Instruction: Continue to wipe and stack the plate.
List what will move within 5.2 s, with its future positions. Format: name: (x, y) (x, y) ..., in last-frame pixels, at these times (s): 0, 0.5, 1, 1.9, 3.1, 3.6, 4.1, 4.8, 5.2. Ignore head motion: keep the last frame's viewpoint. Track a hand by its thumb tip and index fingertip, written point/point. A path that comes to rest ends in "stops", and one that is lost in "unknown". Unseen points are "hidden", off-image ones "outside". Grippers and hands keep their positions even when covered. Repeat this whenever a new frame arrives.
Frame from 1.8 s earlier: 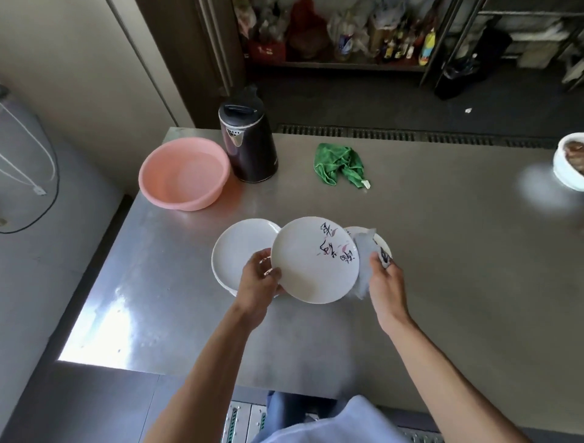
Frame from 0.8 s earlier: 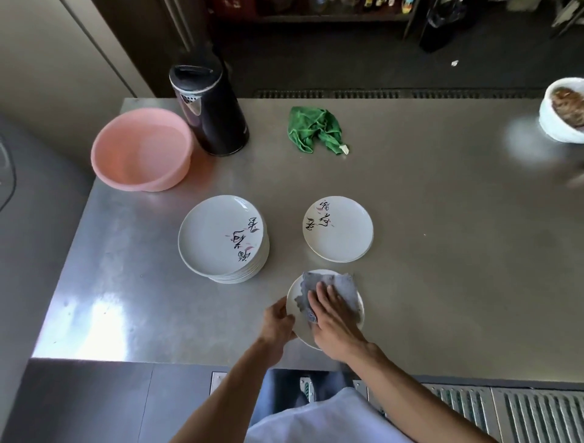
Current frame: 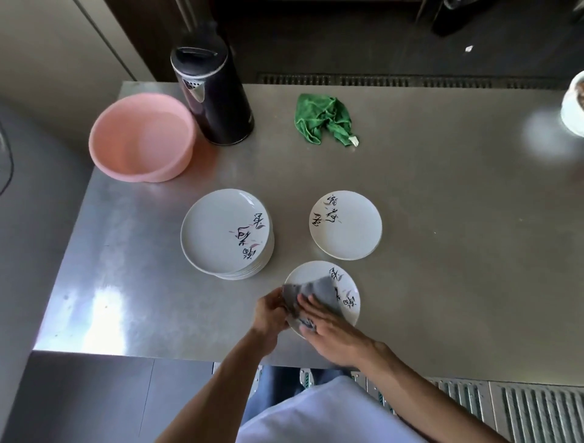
white plate with black calligraphy: (322, 301) (326, 309) (326, 310) (324, 321) (314, 314) (316, 313) (322, 310) (323, 306) (310, 301)
grey cloth: (310, 299) (315, 288) (315, 291) (312, 296) (301, 288) (304, 290) (298, 288) (298, 288) (322, 279)
left hand: (284, 322)/(301, 299) (289, 319)/(306, 299) (293, 320)/(304, 304) (302, 333)/(309, 319) (294, 328)/(299, 313) (294, 331)/(299, 313) (301, 325)/(302, 310) (303, 331)/(308, 312) (300, 331)/(300, 308)
right hand: (301, 321)/(297, 297) (307, 316)/(302, 288) (301, 316)/(296, 292) (302, 314)/(300, 292) (294, 300)/(290, 284) (298, 307)/(292, 289) (293, 307)/(286, 291) (298, 306)/(291, 288) (317, 294)/(315, 279)

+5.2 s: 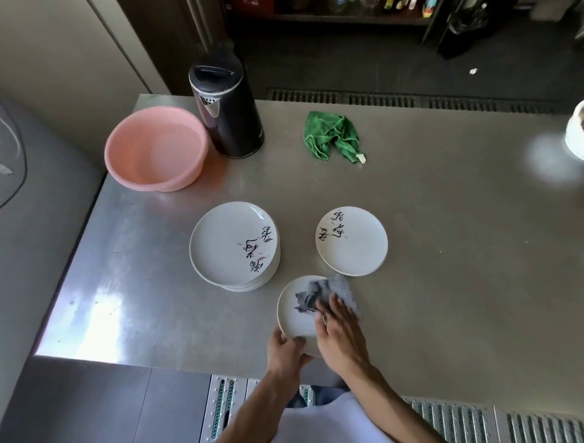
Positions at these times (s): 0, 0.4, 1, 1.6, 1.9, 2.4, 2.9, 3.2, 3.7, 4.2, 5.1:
white plate with black calligraphy: (314, 316) (327, 333) (320, 328) (316, 309) (331, 312) (324, 329) (329, 332) (322, 330) (330, 335) (317, 331) (320, 330)
grey cloth: (327, 294) (329, 296) (332, 307) (342, 310) (365, 271) (321, 314) (319, 309) (326, 318) (313, 298) (321, 298) (336, 288)
left hand: (303, 346)/(304, 323) (307, 349)/(309, 327) (303, 345)/(307, 325) (308, 314)/(306, 303) (311, 310)/(300, 320) (302, 320)/(312, 324) (306, 322)/(314, 322) (300, 320)/(307, 324) (310, 326)/(310, 326) (306, 322)/(310, 319) (310, 336)/(310, 329)
right hand: (321, 310)/(320, 295) (327, 310)/(323, 296) (328, 326)/(324, 314) (356, 316)/(343, 306) (366, 292)/(369, 280) (306, 345)/(313, 305) (312, 332)/(319, 300) (331, 338)/(329, 309) (311, 320)/(310, 295) (325, 314)/(325, 288) (335, 298)/(341, 283)

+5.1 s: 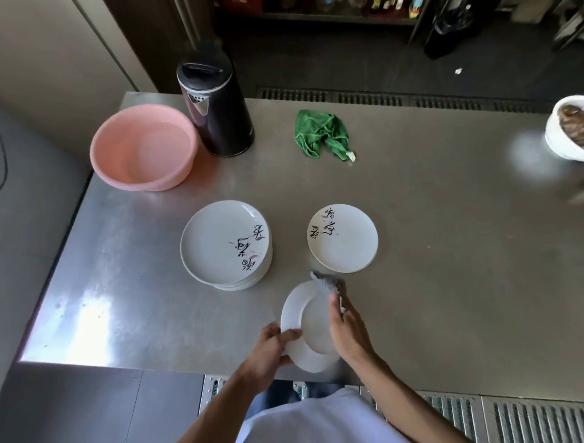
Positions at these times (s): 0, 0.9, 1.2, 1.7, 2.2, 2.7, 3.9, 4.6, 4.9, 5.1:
white plate with black calligraphy: (313, 326) (312, 323) (313, 334) (317, 334) (318, 330) (318, 338) (318, 339) (310, 342) (310, 350) (306, 333)
grey cloth: (328, 284) (317, 291) (306, 303) (318, 292) (315, 292) (325, 292) (301, 304) (307, 300) (299, 308) (321, 309)
left hand: (304, 332)/(303, 325) (302, 330)/(299, 315) (299, 329)/(301, 317) (307, 331)/(308, 316) (304, 325)/(306, 316) (309, 335)/(310, 324) (310, 347)/(310, 335) (304, 341)/(304, 323) (303, 348)/(305, 327) (296, 333)/(298, 313)
right hand: (327, 295)/(333, 279) (319, 300)/(323, 277) (304, 318)/(310, 290) (311, 303)/(310, 281) (315, 305)/(312, 284) (317, 303)/(316, 286) (304, 315)/(295, 297) (302, 318)/(299, 299) (304, 325)/(298, 305) (314, 332)/(314, 305)

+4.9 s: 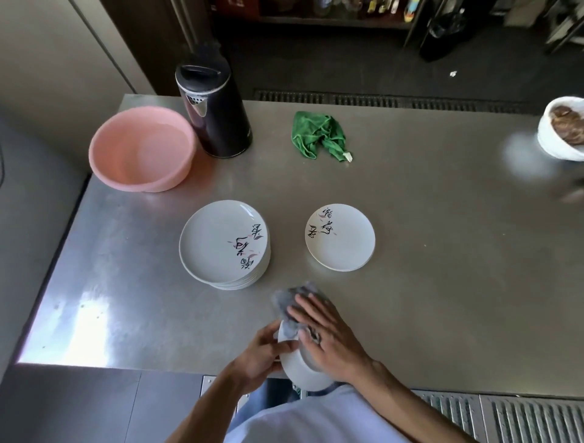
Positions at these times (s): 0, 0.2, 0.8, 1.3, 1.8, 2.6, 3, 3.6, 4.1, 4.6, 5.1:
white plate with black calligraphy: (309, 347) (305, 330) (326, 306) (334, 266) (334, 241) (342, 237) stops
white plate with black calligraphy: (224, 241) (224, 241) (224, 241) (224, 241) (224, 241) (224, 241) (227, 242) (225, 242) (243, 240) (336, 320) (322, 315)
grey cloth: (297, 306) (320, 307) (365, 287) (375, 305) (365, 301) (336, 285) (275, 252) (268, 252) (284, 253) (348, 294) (323, 319)
left hand: (302, 345)/(304, 325) (295, 331)/(297, 311) (297, 302)/(285, 305) (315, 291)/(313, 284) (320, 263)/(305, 246) (299, 240)/(300, 227) (186, 251)/(193, 255) (180, 259)/(188, 260) (197, 254)/(195, 241) (301, 319)/(314, 290) (289, 326)/(297, 299)
right hand: (303, 323)/(297, 303) (313, 330)/(313, 303) (346, 289)/(351, 291) (373, 285)/(379, 287) (371, 287)/(373, 293) (341, 270)/(333, 269) (273, 237)/(266, 238) (268, 238)/(261, 242) (290, 236)/(277, 236) (344, 303)/(336, 286) (311, 351)/(301, 326)

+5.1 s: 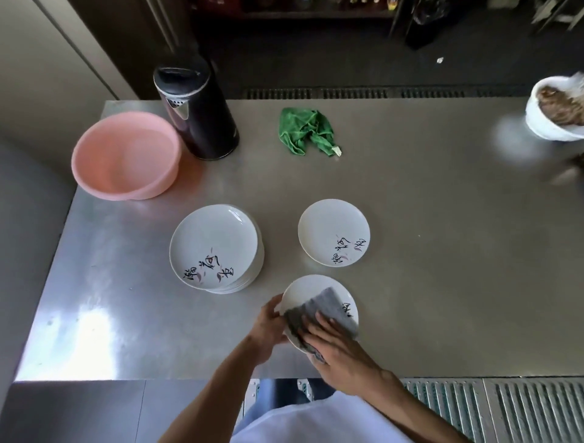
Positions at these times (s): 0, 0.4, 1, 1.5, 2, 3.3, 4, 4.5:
white plate with black calligraphy: (319, 313) (323, 313) (319, 318) (309, 312) (315, 319) (308, 320) (305, 313) (314, 323)
grey cloth: (319, 317) (317, 300) (336, 287) (323, 292) (327, 288) (296, 298) (314, 288) (298, 300)
left hand: (286, 326)/(292, 299) (287, 325)/(298, 296) (285, 328)/(299, 295) (282, 325)/(280, 320) (289, 334)/(292, 314) (285, 331)/(288, 327) (289, 338)/(290, 319) (293, 347)/(299, 324)
right hand: (310, 351)/(298, 326) (299, 322)/(298, 298) (314, 300)/(318, 280) (308, 302)/(309, 285) (309, 299)/(313, 281) (292, 319)/(289, 299) (305, 306)/(306, 290) (296, 327)/(291, 304)

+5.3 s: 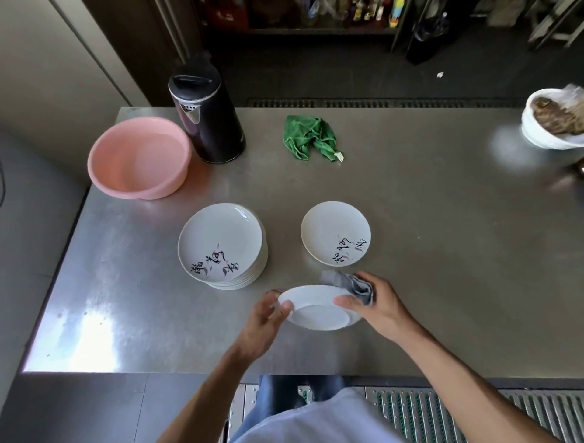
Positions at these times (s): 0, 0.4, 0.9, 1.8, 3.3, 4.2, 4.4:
white plate with black calligraphy: (319, 308) (320, 326) (317, 332) (315, 331) (312, 322) (312, 322) (313, 327)
grey cloth: (350, 285) (332, 295) (327, 325) (319, 286) (309, 283) (323, 279) (306, 287)
left hand: (288, 303)/(289, 309) (297, 310)/(293, 320) (291, 316)/(296, 324) (296, 312)/(296, 320) (302, 320)/(301, 308) stops
right hand: (333, 301)/(342, 290) (337, 309)/(332, 284) (324, 359)/(325, 319) (318, 297)/(316, 278) (308, 297)/(306, 279) (312, 290)/(309, 274) (301, 306)/(289, 288)

